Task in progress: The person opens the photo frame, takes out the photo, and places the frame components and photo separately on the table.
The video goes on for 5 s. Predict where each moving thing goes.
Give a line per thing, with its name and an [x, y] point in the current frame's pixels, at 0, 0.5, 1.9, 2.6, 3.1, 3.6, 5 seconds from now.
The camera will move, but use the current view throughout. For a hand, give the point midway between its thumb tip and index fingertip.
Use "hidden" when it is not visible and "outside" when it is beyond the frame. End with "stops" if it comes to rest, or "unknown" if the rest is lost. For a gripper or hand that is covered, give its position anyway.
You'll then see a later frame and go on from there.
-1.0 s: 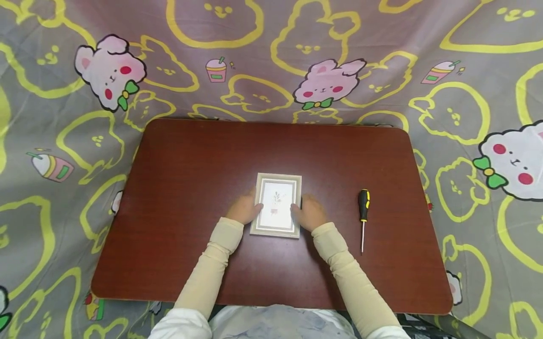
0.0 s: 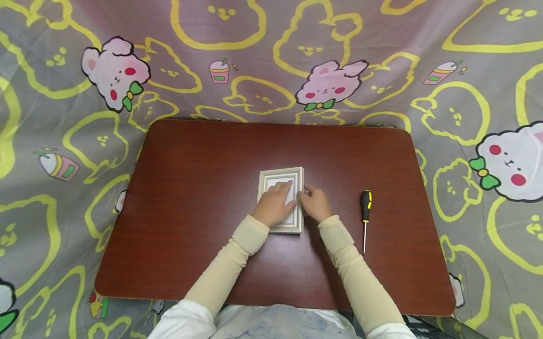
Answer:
white photo frame: [281, 200] [279, 196] [279, 175] [286, 173] [286, 178] [287, 179] [290, 186]
left hand: [293, 191] [298, 196] [285, 176] [288, 176] [279, 174] [271, 173] [267, 182]
right hand: [300, 188] [297, 185] [287, 187] [288, 185] [293, 186] [301, 184] [307, 181]

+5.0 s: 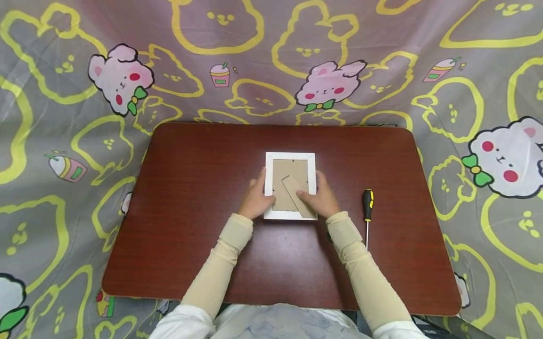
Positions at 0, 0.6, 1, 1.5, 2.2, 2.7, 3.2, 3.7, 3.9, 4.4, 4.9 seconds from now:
left hand: [268, 182] [269, 189] [272, 190] [273, 193] [274, 194] [274, 194] [271, 192] [272, 192] [270, 190] [273, 193] [273, 194]
right hand: [307, 181] [306, 186] [304, 188] [302, 190] [301, 191] [302, 199] [301, 199] [301, 198] [310, 192] [368, 185] [367, 192]

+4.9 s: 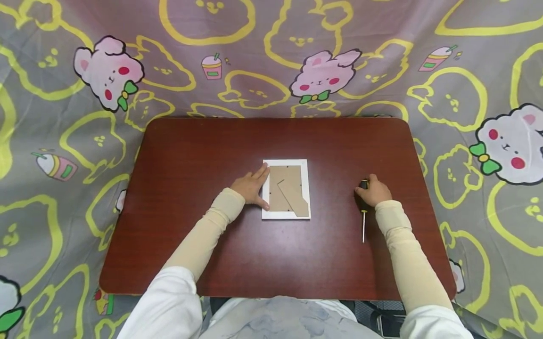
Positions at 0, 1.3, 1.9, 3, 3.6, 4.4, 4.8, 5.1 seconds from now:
black and yellow screwdriver: [364, 205] [341, 168] [307, 188] [301, 191] [295, 185] [283, 181] [299, 191] [295, 187]
right hand: [363, 183] [358, 165] [323, 185] [309, 193] [300, 187] [287, 184] [308, 191] [300, 187]

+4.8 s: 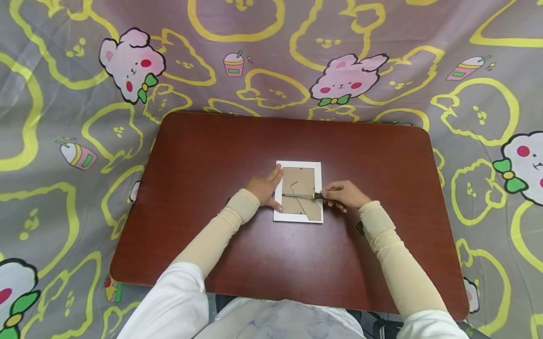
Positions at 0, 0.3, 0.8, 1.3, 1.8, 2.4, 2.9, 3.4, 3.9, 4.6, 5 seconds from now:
black and yellow screwdriver: [316, 196] [312, 191] [303, 188] [289, 187] [298, 187] [309, 172] [311, 175] [311, 177] [311, 177] [310, 185] [313, 193]
right hand: [323, 195] [315, 192] [302, 191] [287, 191] [298, 188] [318, 153] [313, 151] [310, 154] [309, 155] [304, 166] [307, 178]

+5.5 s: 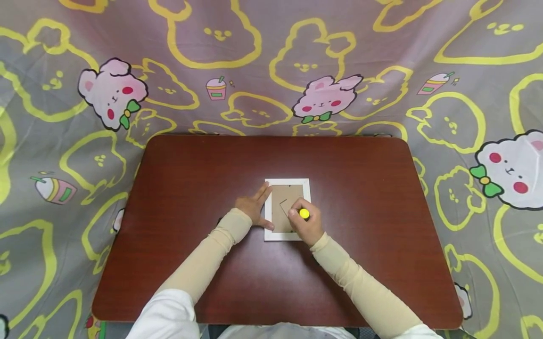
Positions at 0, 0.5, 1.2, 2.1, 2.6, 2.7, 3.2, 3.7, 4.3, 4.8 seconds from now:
black and yellow screwdriver: [301, 218] [296, 199] [299, 208] [298, 231] [302, 205] [302, 197] [300, 212] [296, 213] [295, 213] [292, 202]
right hand: [291, 213] [289, 179] [291, 196] [285, 232] [300, 193] [304, 189] [298, 221] [292, 224] [289, 224] [286, 210]

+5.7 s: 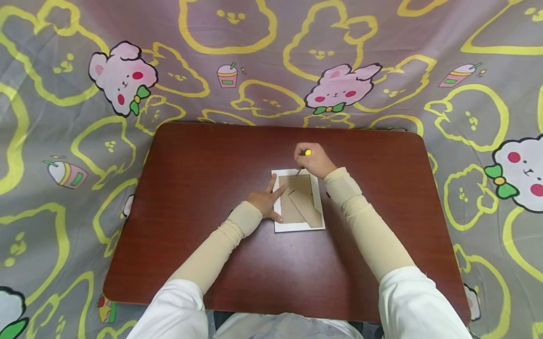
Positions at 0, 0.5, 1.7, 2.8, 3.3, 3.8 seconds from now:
black and yellow screwdriver: [303, 164] [303, 169] [309, 162] [300, 182] [290, 192] [287, 193]
left hand: [285, 203] [285, 203] [285, 202] [285, 201] [280, 200] [266, 200]
right hand: [297, 162] [297, 172] [304, 160] [288, 178] [266, 190] [253, 194]

